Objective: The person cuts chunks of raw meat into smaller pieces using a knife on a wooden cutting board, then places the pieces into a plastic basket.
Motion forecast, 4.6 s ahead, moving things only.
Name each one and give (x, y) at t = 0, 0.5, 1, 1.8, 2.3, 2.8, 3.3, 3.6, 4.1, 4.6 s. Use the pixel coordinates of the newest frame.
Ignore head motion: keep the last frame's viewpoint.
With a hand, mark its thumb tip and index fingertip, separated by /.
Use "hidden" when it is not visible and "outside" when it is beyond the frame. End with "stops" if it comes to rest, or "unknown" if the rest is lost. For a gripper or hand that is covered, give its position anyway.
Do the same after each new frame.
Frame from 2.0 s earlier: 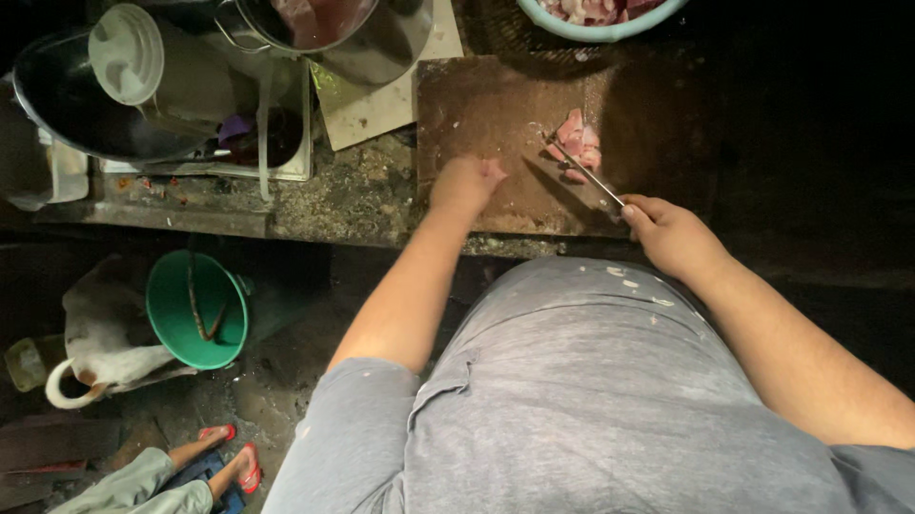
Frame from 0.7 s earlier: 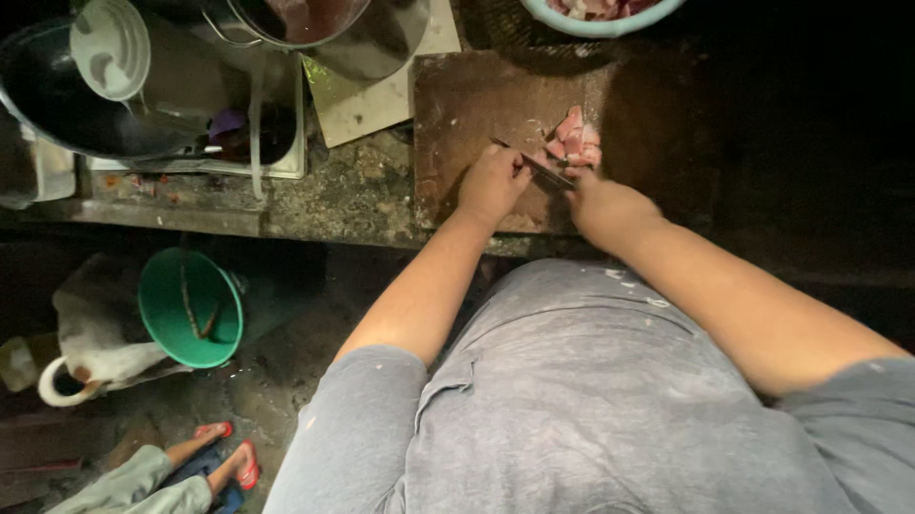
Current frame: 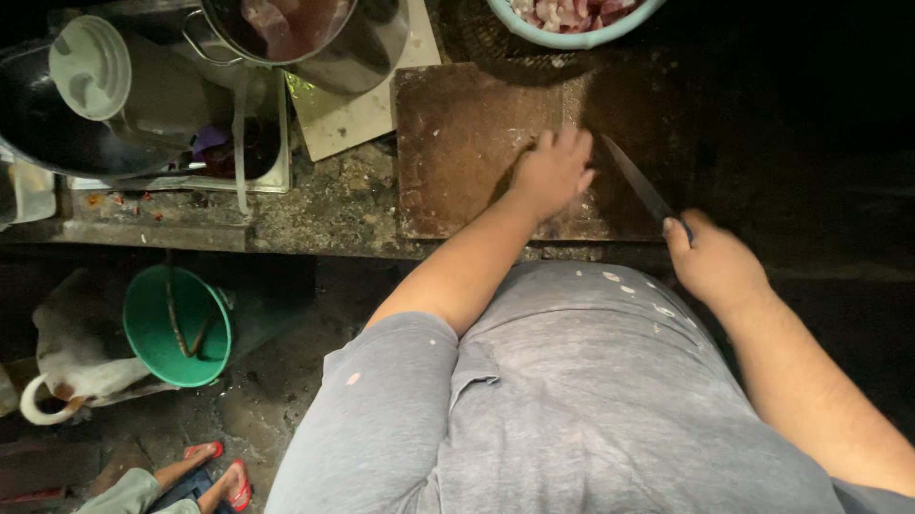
blue-handled knife: (648, 194) (660, 202) (637, 205) (617, 204) (624, 203) (622, 196) (662, 178) (655, 187) (590, 171) (561, 161)
handful of diced meat: (569, 153) (549, 136) outside hidden hidden hidden hidden hidden hidden hidden
lean pink meat chunk: hidden (272, 18) (272, 18) hidden hidden outside (580, 115) (562, 115) stops
fatty red and white meat chunk: hidden hidden hidden hidden hidden outside (529, 91) (507, 137) (523, 146) (527, 164)
left hand: (590, 177)/(577, 138) (557, 143)/(555, 131) (580, 22)/outside outside outside outside (510, 97)/(499, 64) (493, 142)/(472, 123) (539, 174)/(521, 125) (542, 186)/(519, 147)
right hand: (668, 225)/(684, 219) (680, 235)/(692, 235) (653, 229)/(671, 228) (631, 232)/(647, 220) (638, 233)/(653, 223) (640, 225)/(655, 214) (673, 218)/(687, 207) (666, 226)/(681, 216) (610, 212)/(625, 197) (575, 193)/(595, 189)

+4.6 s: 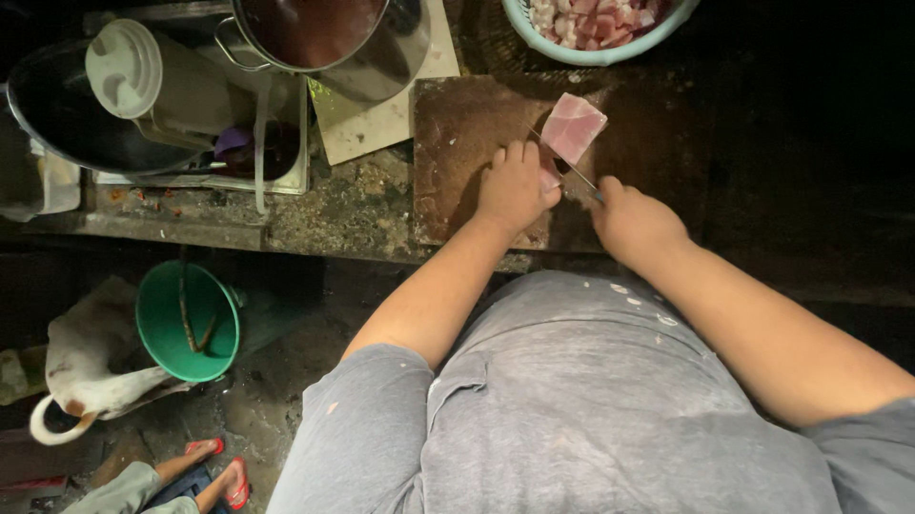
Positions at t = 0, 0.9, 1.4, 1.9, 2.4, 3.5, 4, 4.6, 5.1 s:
blue-handled knife: (575, 171) (594, 191) (615, 208) (616, 209) (616, 208) (616, 189) (613, 201) (615, 193) (612, 185)
lean pink meat chunk: (573, 127) (573, 127) (573, 127) (578, 120) (464, 108) (455, 120) stops
fatty red and white meat chunk: (542, 173) (514, 162) (518, 183) (495, 181) (495, 181) (558, 175) (569, 186) (541, 141) (550, 163)
left hand: (554, 195)/(533, 156) (524, 189)/(504, 150) (533, 193)/(525, 145) (574, 151)/(588, 99) (489, 141)/(467, 88) (555, 172)/(517, 137) (569, 183)/(551, 154) (545, 163)/(547, 128) (545, 178)/(535, 126)
right hand: (587, 203)/(607, 200) (624, 227)/(640, 229) (639, 242)/(657, 244) (637, 242)/(655, 245) (637, 240)/(656, 243) (637, 221)/(654, 220) (619, 225)/(639, 229) (633, 224)/(646, 220) (629, 222)/(646, 223)

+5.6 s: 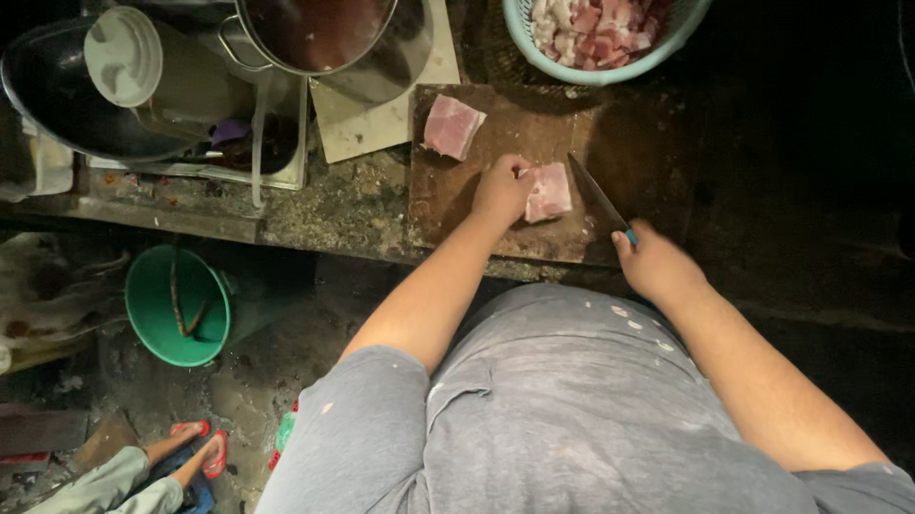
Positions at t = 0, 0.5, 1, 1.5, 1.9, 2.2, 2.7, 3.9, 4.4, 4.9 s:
blue-handled knife: (603, 200) (605, 196) (606, 206) (629, 213) (642, 218) (640, 217) (629, 192) (602, 185) (603, 194) (577, 205)
fatty red and white meat chunk: (546, 191) (563, 183) (568, 191) (571, 191) (564, 195) (564, 195) (574, 174) (595, 127) stops
thin pale meat slice: hidden hidden hidden hidden (541, 156) (518, 162) (503, 163) (519, 182) (544, 186) (544, 191)
left hand: (535, 176)/(527, 168) (566, 212)/(562, 171) (556, 205)/(568, 180) (573, 189)/(578, 158) (550, 162)/(557, 151) (522, 172)/(529, 142) (566, 198)/(587, 164) (521, 174)/(521, 158) (543, 180)/(539, 163) (543, 183)/(534, 167)
right hand: (616, 234)/(631, 235) (619, 235)/(634, 235) (618, 240)/(633, 242) (632, 244)/(646, 247) (645, 246)/(659, 240) (642, 247)/(656, 244) (631, 230)/(647, 228) (611, 220)/(628, 212) (615, 228)/(631, 233) (592, 237)/(606, 240)

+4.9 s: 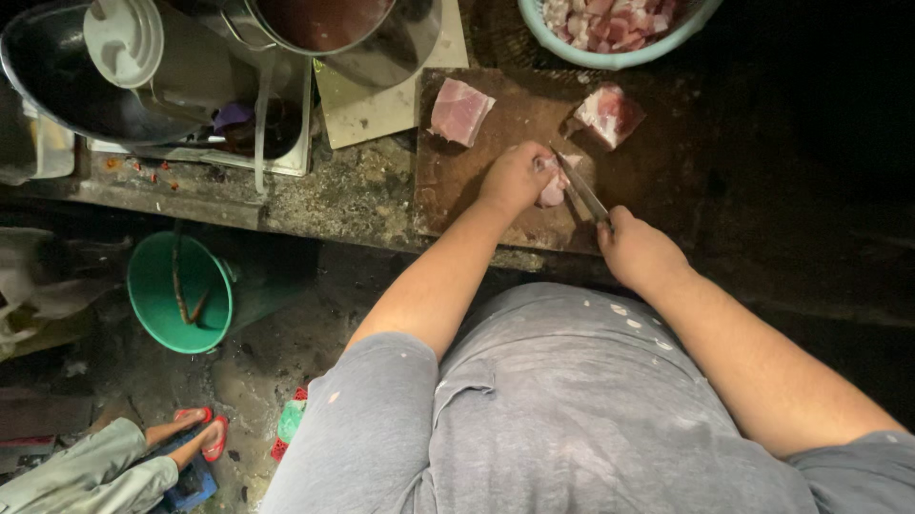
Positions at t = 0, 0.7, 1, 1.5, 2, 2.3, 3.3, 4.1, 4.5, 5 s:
blue-handled knife: (588, 196) (605, 195) (605, 201) (557, 163) (593, 199) (605, 182) (580, 194) (573, 195) (584, 195) (573, 197)
left hand: (552, 173)/(544, 156) (549, 170)/(544, 160) (543, 177)/(544, 166) (544, 176)/(549, 172) (535, 178)/(529, 166) (537, 174)/(543, 153) (545, 177)/(539, 167) (545, 177)/(541, 172) stops
right hand: (602, 228)/(616, 232) (647, 252)/(652, 242) (633, 243)/(647, 246) (588, 198)/(593, 197) (624, 241)/(635, 241) (618, 219)/(629, 225) (615, 231)/(620, 230) (614, 229)/(612, 229) (613, 229)/(621, 227) (611, 237)/(610, 231)

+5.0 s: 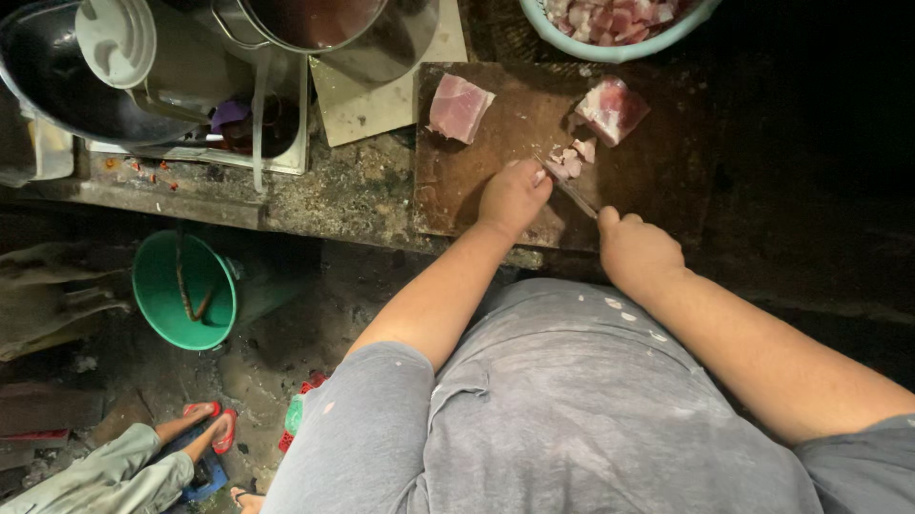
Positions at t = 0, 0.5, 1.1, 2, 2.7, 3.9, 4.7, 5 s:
blue-handled knife: (575, 194) (566, 179) (577, 196) (584, 189) (586, 183) (578, 183) (579, 195) (551, 165)
right hand: (614, 236)/(613, 229) (608, 220)/(608, 211) (605, 227)/(613, 222) (621, 224)/(623, 222) (608, 216)/(619, 216) (615, 224)/(612, 221) (604, 233)/(606, 227) (584, 208)/(584, 203)

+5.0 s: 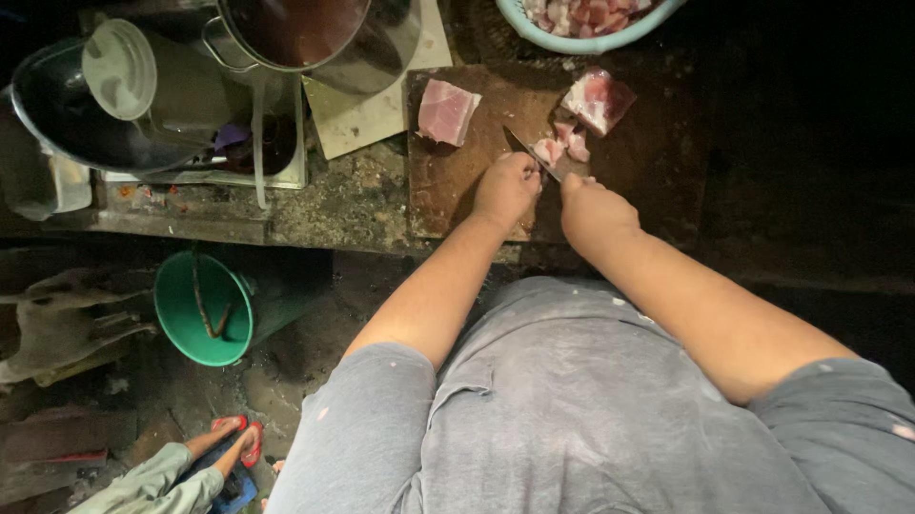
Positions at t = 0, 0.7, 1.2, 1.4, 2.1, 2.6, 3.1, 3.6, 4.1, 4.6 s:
blue-handled knife: (542, 161) (584, 194) (575, 200) (586, 189) (575, 189) (569, 185) (604, 213) (607, 207) (580, 198) (544, 178)
thin pale meat slice: (538, 166) (538, 171) (545, 170) (545, 174) (548, 181) (564, 185) (555, 184) (549, 156) (540, 173) (540, 170)
left hand: (538, 175)/(534, 171) (538, 177)/(534, 165) (541, 179)/(535, 172) (540, 179)/(539, 168) (541, 183)/(535, 171) (567, 197)/(558, 192) (544, 181)/(538, 182) (546, 162)/(540, 157) (533, 174)/(525, 175) (533, 180)/(526, 178)
right hand: (579, 202)/(578, 196) (610, 228)/(620, 225) (600, 231)/(615, 231) (605, 225)/(621, 227) (617, 226)/(617, 226) (607, 222)/(607, 219) (642, 249)/(649, 252) (628, 245)/(641, 249) (601, 228)/(615, 229) (577, 224)/(584, 218)

